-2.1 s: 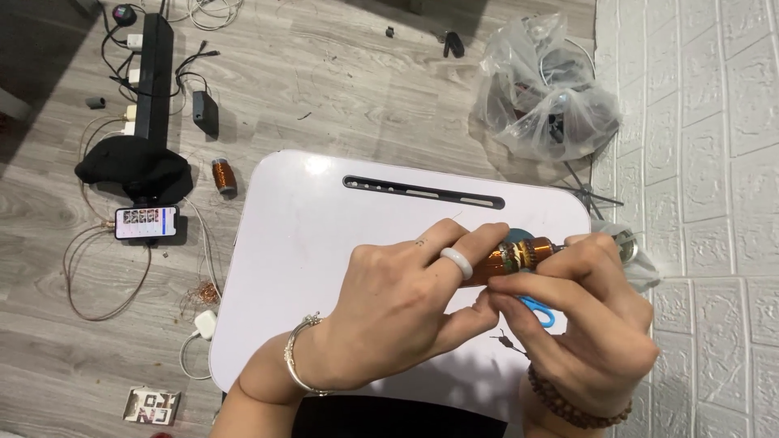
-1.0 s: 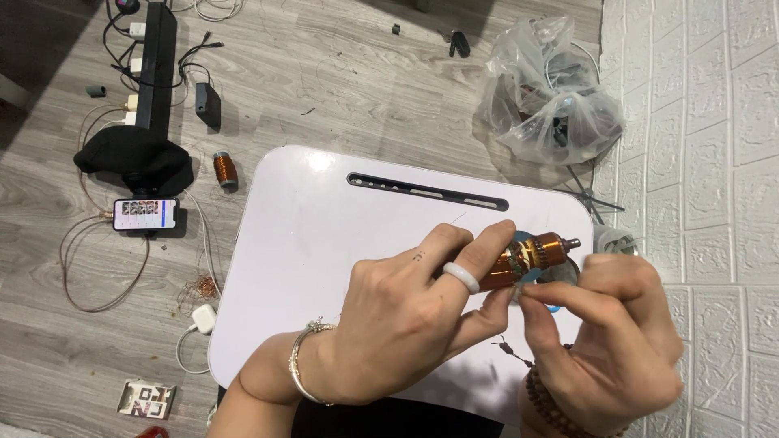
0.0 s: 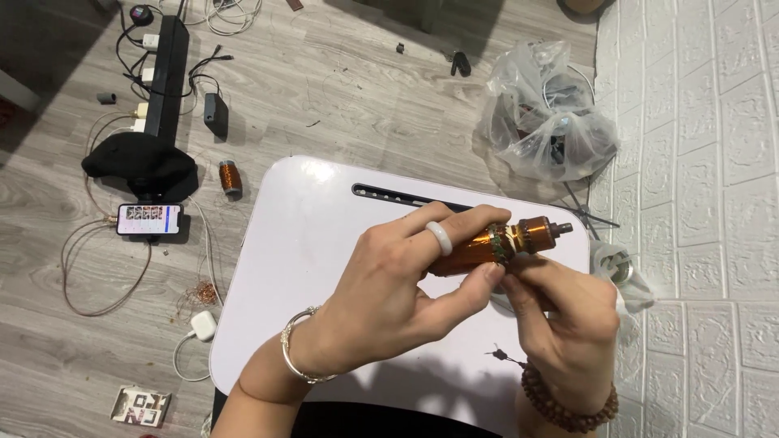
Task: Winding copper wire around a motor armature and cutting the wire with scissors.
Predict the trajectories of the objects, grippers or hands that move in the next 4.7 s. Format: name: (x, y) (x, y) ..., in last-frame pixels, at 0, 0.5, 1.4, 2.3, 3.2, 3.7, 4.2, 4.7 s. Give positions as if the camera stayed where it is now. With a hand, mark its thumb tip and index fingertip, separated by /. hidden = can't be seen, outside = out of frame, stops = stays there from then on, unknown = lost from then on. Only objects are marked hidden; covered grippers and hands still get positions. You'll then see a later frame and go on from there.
copper-wound motor armature: (489, 246) (491, 248) (498, 249) (533, 247) (527, 256) (518, 254) (505, 243) (501, 240)
left hand: (494, 269)/(503, 208) (494, 277)/(504, 211) (505, 274)/(517, 218) (516, 263)/(551, 250) (514, 261)/(509, 264) (498, 253)/(510, 247) (491, 236)/(484, 234) (507, 266)/(515, 216)
right hand: (505, 277)/(508, 271) (512, 284)/(505, 277) (512, 287)/(506, 277) (548, 279)/(547, 266) (547, 286)/(549, 277) (547, 283)/(552, 270) (541, 269)/(535, 261) (531, 264)/(519, 241)

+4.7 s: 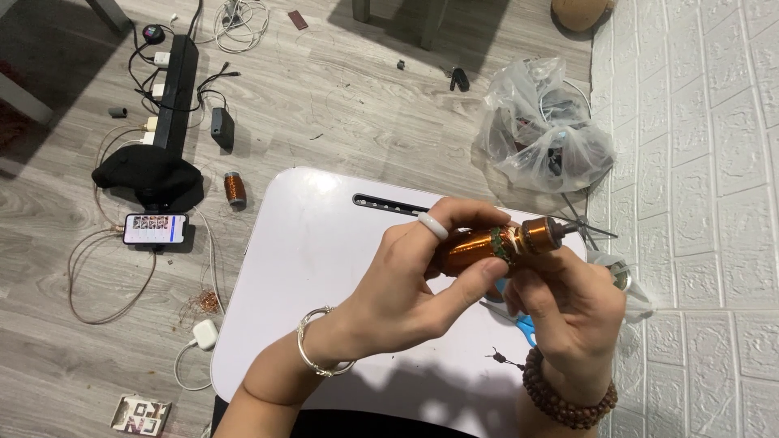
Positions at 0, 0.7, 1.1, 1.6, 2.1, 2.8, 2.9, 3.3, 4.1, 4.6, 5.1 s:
copper-wound motor armature: (493, 245) (504, 269) (501, 271) (502, 270) (505, 272) (500, 267) (497, 263) (488, 263) stops
left hand: (499, 268)/(506, 221) (500, 290)/(507, 239) (504, 289)/(504, 242) (506, 285)/(502, 243) (508, 282)/(509, 245) (489, 275)/(502, 250) (493, 279)/(497, 244) (496, 281)/(484, 232) (495, 288)/(486, 239) (498, 287)/(487, 244) (497, 282)/(485, 236)
right hand: (525, 270)/(513, 247) (509, 285)/(513, 282) (509, 304)/(523, 290) (516, 297)/(528, 290) (517, 286)/(529, 296) (515, 286)/(520, 291) (507, 284)/(519, 290) (506, 288)/(525, 280) (494, 305)/(516, 292) (507, 297)/(519, 293) (502, 286)/(513, 294)

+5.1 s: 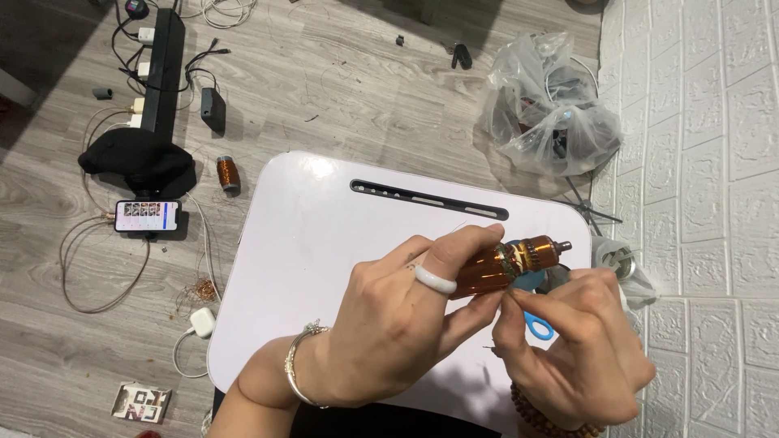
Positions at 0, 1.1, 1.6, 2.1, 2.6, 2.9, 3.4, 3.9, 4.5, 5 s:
copper-wound motor armature: (497, 264) (495, 266) (492, 270) (490, 286) (494, 272) (481, 245) (484, 258) (489, 266) (477, 245) (485, 248)
left hand: (504, 279)/(492, 231) (499, 285)/(488, 235) (497, 288)/(491, 242) (495, 308)/(480, 256) (503, 299)/(494, 243) (485, 273)/(483, 215) (489, 286)/(488, 234) (492, 293)/(497, 241) (480, 284)/(482, 210) (471, 264)/(490, 227)
right hand: (509, 284)/(520, 292) (505, 287)/(524, 284) (579, 282)/(578, 289) (500, 307)/(509, 298) (603, 298)/(601, 275) (508, 267)/(518, 258) (506, 289)/(499, 282) (515, 310)/(503, 298) (541, 284)/(527, 285) (543, 285)/(535, 282)

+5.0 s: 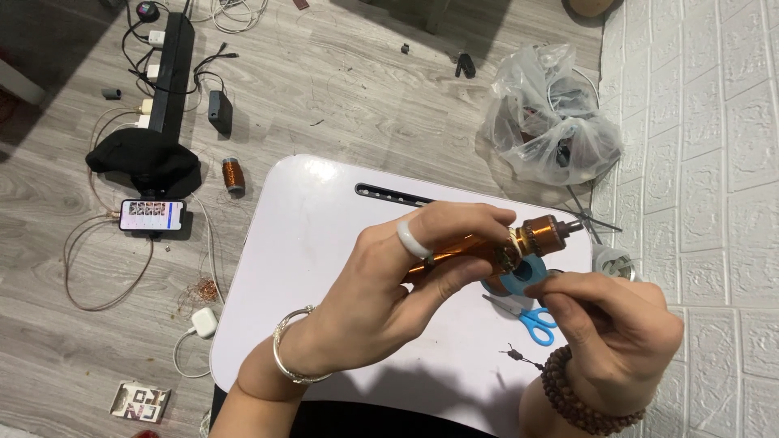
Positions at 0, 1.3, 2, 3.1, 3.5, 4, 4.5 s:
copper-wound motor armature: (497, 249) (522, 270) (514, 288) (512, 285) (515, 281) (521, 277) (516, 269)
left hand: (483, 265)/(502, 230) (510, 280)/(525, 246) (520, 312)/(522, 269) (515, 296)/(515, 266) (516, 288)/(520, 268) (519, 283)/(522, 266) (528, 289)/(516, 252)
right hand: (549, 289)/(541, 286) (536, 299)/(569, 287) (534, 292)/(557, 281) (528, 310)/(531, 297) (530, 317)/(533, 304) (527, 312)/(530, 304) (565, 332)/(589, 324)

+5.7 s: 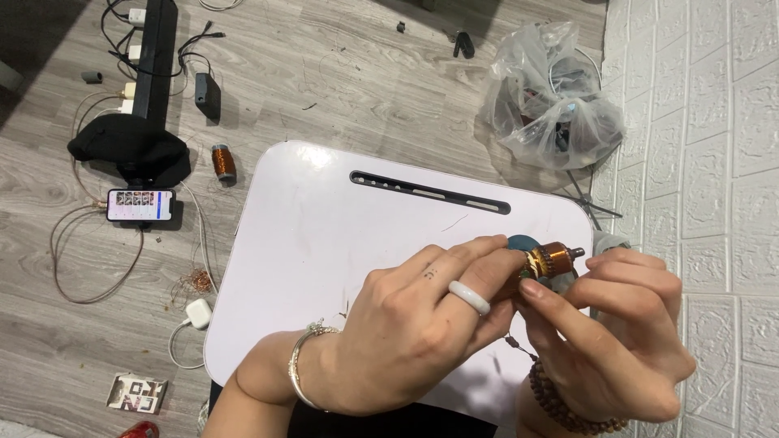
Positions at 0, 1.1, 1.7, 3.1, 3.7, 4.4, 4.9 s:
right hand: (522, 295)/(535, 286) (524, 295)/(540, 292) (529, 286)/(550, 283) (522, 292)/(541, 286) (519, 286)/(533, 285) (535, 277)/(543, 280) (529, 299)/(544, 288)

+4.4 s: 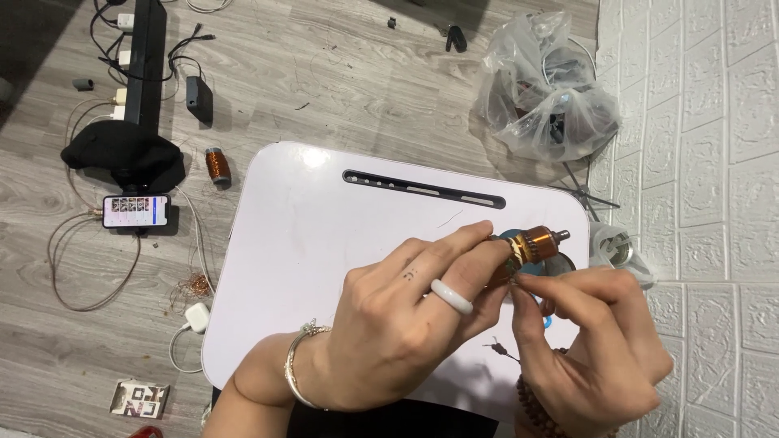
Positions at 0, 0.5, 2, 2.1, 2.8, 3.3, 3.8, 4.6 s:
copper-wound motor armature: (502, 257) (508, 265) (480, 241) (476, 239) (481, 245) (477, 235) (474, 217) (485, 233)
left hand: (508, 267)/(502, 243) (512, 273)/(514, 251) (488, 268)/(478, 213) (484, 268)/(470, 209) (483, 274)/(478, 214) (481, 265)/(479, 208) (462, 223)/(477, 213) (461, 230)/(479, 229)
right hand: (527, 270)/(535, 273) (521, 292)/(536, 281) (515, 268)/(525, 240) (510, 266)/(507, 265) (516, 281)/(492, 276) (523, 294)/(514, 293) (537, 266)/(530, 261) (533, 259)/(530, 257)

